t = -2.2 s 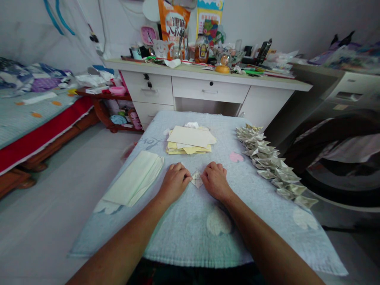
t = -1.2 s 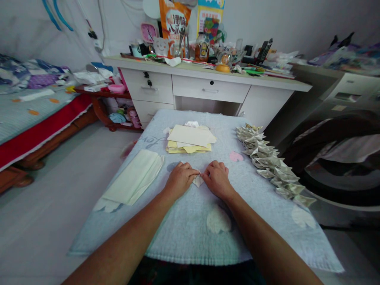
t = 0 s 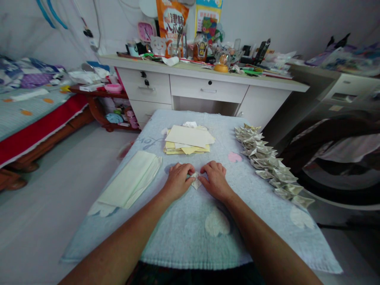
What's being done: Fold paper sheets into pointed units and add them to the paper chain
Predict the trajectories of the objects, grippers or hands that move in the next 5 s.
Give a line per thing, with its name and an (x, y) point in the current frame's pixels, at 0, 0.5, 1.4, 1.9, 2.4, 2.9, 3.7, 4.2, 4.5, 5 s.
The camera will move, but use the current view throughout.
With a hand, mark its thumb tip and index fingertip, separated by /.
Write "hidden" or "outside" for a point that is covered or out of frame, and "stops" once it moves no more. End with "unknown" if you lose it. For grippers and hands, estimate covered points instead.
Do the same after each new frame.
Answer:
left hand: (193, 178)/(194, 173) (195, 178)/(198, 174) (196, 176)/(193, 175) (197, 176)/(193, 177) (197, 178)/(192, 180) (195, 178)/(193, 178) (195, 180)/(195, 177) (189, 186)/(195, 186) (192, 188)/(197, 187) (193, 187)/(197, 186)
right hand: (199, 177)/(201, 173) (198, 179)/(199, 178) (201, 174)/(203, 181) (194, 178)/(199, 182) (196, 179)/(199, 183) (194, 181)/(197, 183) (204, 177)/(200, 178) (204, 191)/(196, 186) (210, 190)/(202, 183) (193, 153)/(192, 137)

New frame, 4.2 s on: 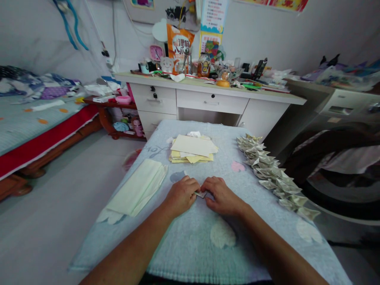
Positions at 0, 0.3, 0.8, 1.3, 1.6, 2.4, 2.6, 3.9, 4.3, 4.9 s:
right hand: (209, 200)/(201, 195) (214, 199)/(206, 192) (198, 162)/(197, 147) (198, 150)/(196, 149) (198, 155)/(196, 149) (199, 148)/(198, 149) (197, 156)/(197, 151) (199, 148)/(200, 150) (197, 152)/(198, 152) (197, 157)/(197, 154)

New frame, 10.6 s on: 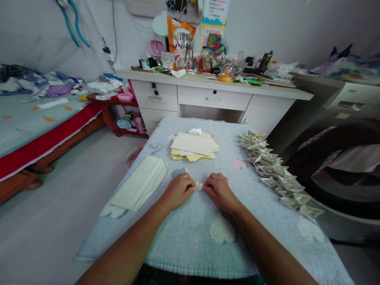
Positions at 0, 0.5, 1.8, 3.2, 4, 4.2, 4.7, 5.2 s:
left hand: (195, 189)/(194, 193) (195, 188)/(192, 190) (194, 190)/(194, 191) (194, 188)/(191, 190) (197, 186)/(203, 185) stops

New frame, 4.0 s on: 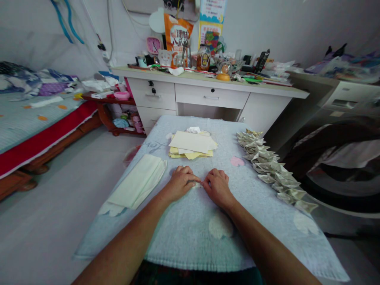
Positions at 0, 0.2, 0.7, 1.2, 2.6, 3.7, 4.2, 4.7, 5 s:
left hand: (195, 184)/(201, 183) (195, 185)/(201, 183) (195, 185)/(200, 183) (195, 185)/(201, 183) (194, 186)/(195, 178) (197, 184)/(198, 186) (197, 182)/(198, 171) (199, 183)/(201, 175) (202, 185)/(202, 175)
right hand: (202, 182)/(205, 185) (204, 180)/(206, 184) (202, 183)/(205, 182) (206, 182)/(204, 181) (206, 183)/(203, 173) (200, 184)/(201, 186) (204, 182)/(203, 190) (203, 184)/(201, 183) (202, 183)/(204, 182)

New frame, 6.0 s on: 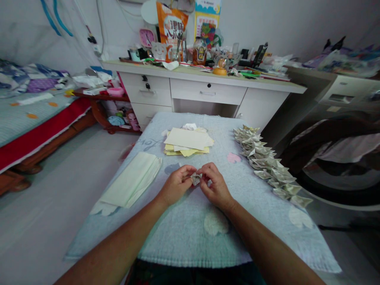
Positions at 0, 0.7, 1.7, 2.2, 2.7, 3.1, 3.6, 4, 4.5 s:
small folded paper piece: (196, 179) (194, 177) (197, 181) (193, 183) stops
left hand: (196, 179)/(197, 172) (198, 183)/(193, 168) (198, 182)/(195, 179) (191, 180)/(194, 180) (186, 187)/(193, 185) (189, 187)/(192, 190) (189, 186)/(190, 189) (189, 184)/(189, 187) (188, 183)/(187, 186)
right hand: (203, 182)/(195, 176) (198, 179)/(198, 175) (197, 178)/(199, 182) (198, 188)/(196, 180) (195, 187)/(193, 184) (194, 189)/(193, 186) (196, 186)/(194, 186) (196, 183)/(195, 185) (195, 181)/(197, 184)

